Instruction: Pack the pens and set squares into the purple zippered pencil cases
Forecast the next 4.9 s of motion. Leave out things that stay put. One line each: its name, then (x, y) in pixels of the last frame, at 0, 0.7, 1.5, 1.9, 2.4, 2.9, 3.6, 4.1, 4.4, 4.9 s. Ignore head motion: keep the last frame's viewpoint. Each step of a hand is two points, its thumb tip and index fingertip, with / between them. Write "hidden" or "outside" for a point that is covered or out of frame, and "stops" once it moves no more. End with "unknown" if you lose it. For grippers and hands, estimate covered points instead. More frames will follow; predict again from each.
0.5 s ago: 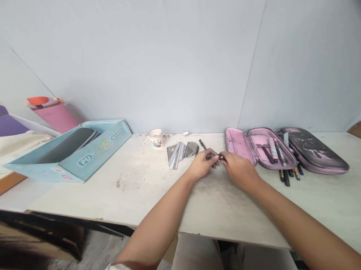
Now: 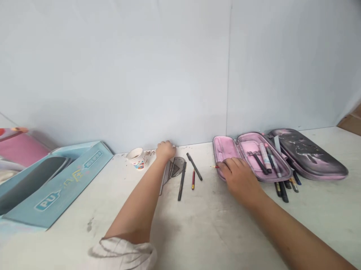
red pencil: (217, 167) (218, 166) (217, 174) (230, 191) (224, 183) (223, 183) (224, 182) (226, 184) (216, 177) (214, 176)
small white pencil sharpener: (182, 155) (204, 164) (206, 175) (220, 189) (209, 185) (209, 183) (211, 183) (215, 184) (205, 180) (202, 180)
left hand: (176, 147)/(172, 146) (204, 158)/(206, 164) (213, 175)/(212, 173) (225, 193)/(225, 187) (219, 187)/(216, 185) (219, 181)/(218, 182) (219, 182)/(218, 177) (222, 185)/(221, 182) (216, 179)/(212, 178) (210, 174)/(207, 176)
right hand: (226, 170)/(219, 166) (222, 169)/(218, 166) (224, 178)/(223, 181) (226, 186)/(236, 198) (229, 185)/(235, 192) (233, 187)/(232, 188) (231, 186)/(230, 185) (225, 181)/(231, 191) (221, 179)/(223, 185) (224, 179)/(223, 177)

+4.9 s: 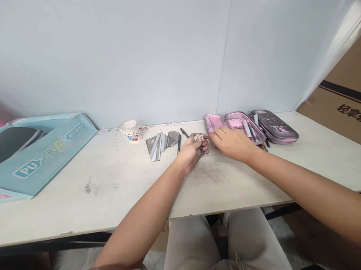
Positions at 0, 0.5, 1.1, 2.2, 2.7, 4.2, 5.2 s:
red pencil: (208, 138) (210, 140) (209, 143) (211, 137) (212, 136) (239, 138) (239, 138)
small white pencil sharpener: (199, 138) (201, 139) (201, 141) (198, 137) (200, 137) (118, 146) hidden
patterned paper cup: (130, 131) (130, 131) (130, 131) (130, 131) (130, 131) (130, 131) (123, 148)
left hand: (205, 135)/(202, 138) (207, 140)/(205, 139) (207, 142)/(206, 141) (204, 135)/(203, 134) (204, 136)/(202, 135) (123, 145)/(124, 144) (100, 151)/(106, 145)
right hand: (215, 140)/(213, 141) (211, 140)/(213, 146) (210, 140)/(211, 148) (213, 140)/(210, 135) (216, 139)/(206, 132) (163, 123)/(161, 122) (130, 153)/(129, 151)

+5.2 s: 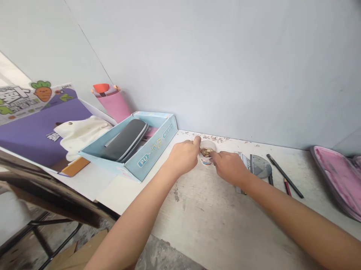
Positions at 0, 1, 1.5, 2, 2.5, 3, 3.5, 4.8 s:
purple zippered pencil case with pink lining: (353, 184) (353, 184) (353, 184) (353, 184) (352, 176) outside stops
short red pencil with yellow end: (288, 187) (288, 187) (288, 187) (288, 187) (288, 187) (288, 187) (310, 177) hidden
black pen: (285, 175) (285, 175) (285, 175) (285, 175) (285, 175) (285, 175) (283, 161) (283, 166)
small white pencil sharpener: hidden (204, 139) (227, 141) outside outside outside stops
patterned paper cup: (207, 152) (211, 149) (218, 133) stops
left hand: (194, 153)/(198, 147) (205, 143)/(205, 139) (234, 146)/(231, 138) outside (359, 150)/(357, 143) (292, 153)/(291, 150) (314, 182)/(301, 185) (306, 174)/(300, 167)
right hand: (217, 161)/(212, 157) (220, 151)/(218, 149) (241, 142)/(235, 138) outside outside (317, 159)/(309, 157) (313, 185)/(308, 176) outside

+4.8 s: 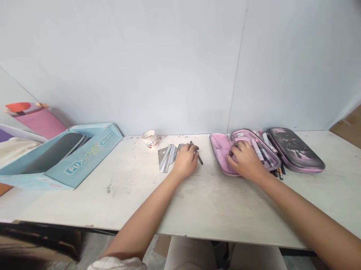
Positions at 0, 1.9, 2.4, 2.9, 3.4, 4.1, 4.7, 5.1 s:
purple zippered pencil case with pink lining: (243, 153) (243, 153) (243, 153) (243, 153) (243, 153) (241, 153) (230, 153) (232, 158)
black pen: (197, 153) (208, 153) (213, 150) (214, 152) (217, 151) (230, 146) (241, 150) (240, 157)
left hand: (198, 154)/(199, 150) (198, 155)/(201, 154) (196, 155)/(201, 147) (194, 156)/(196, 146) (194, 157)/(197, 146) (214, 161)/(220, 151) (222, 171)/(218, 168) (188, 168)/(184, 169)
right hand: (229, 155)/(231, 155) (222, 156)/(219, 154) (228, 151)/(225, 151) (230, 151)/(227, 151) (231, 151)/(228, 150) (242, 151)/(239, 149) (244, 156)/(246, 154) (187, 162)/(190, 161)

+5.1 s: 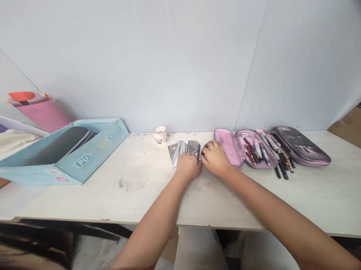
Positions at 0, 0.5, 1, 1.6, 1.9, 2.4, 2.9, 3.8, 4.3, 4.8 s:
dark green-black pen: (199, 154) (218, 147) (264, 139) (260, 146) hidden hidden hidden hidden hidden hidden
wide gray set square: (173, 151) (173, 151) (173, 151) (173, 151) (173, 151) (171, 150) (169, 150) (222, 146) (225, 146) (226, 148)
left hand: (201, 161)/(195, 163) (219, 153)/(221, 160) (257, 152)/(251, 144) (263, 159)/(250, 146) (202, 150)/(198, 142) (168, 148)/(167, 145) (164, 146)/(166, 145) (231, 154)/(228, 146) (199, 145)/(198, 140) (192, 154)/(191, 146)
right hand: (201, 155)/(203, 155) (218, 147)/(221, 147) (263, 141)/(264, 143) (260, 147)/(263, 147) (253, 146)/(254, 146) (174, 156)/(177, 153) (174, 159)/(172, 157) (230, 152)/(226, 150) (228, 154)/(227, 152) (197, 138)/(197, 140)

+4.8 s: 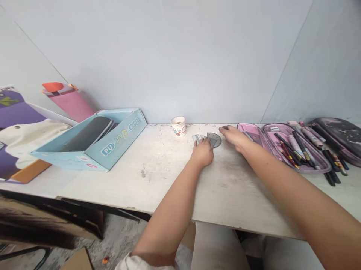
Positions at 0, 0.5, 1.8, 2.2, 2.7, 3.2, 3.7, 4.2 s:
narrow gray set square: (202, 139) (202, 139) (202, 139) (202, 139) (202, 139) (209, 138) (209, 138) (254, 140)
gray straight ruler: (197, 140) (197, 140) (203, 141) (200, 143) (235, 122) (248, 136) (256, 146) (256, 146)
gray protractor: (214, 140) (216, 123) (258, 145) stops
left hand: (212, 145)/(211, 137) (228, 145)/(224, 128) (197, 131)/(198, 133) (193, 132)/(194, 135) (244, 142)/(241, 129) (232, 132)/(236, 132) (196, 128)/(201, 133) (241, 154)/(250, 148)
right hand: (219, 128)/(218, 130) (223, 126)/(221, 120) (201, 158)/(202, 154) (203, 159)/(200, 155) (246, 146)/(237, 131) (245, 147)/(240, 142) (212, 151)/(211, 148) (271, 140)/(266, 134)

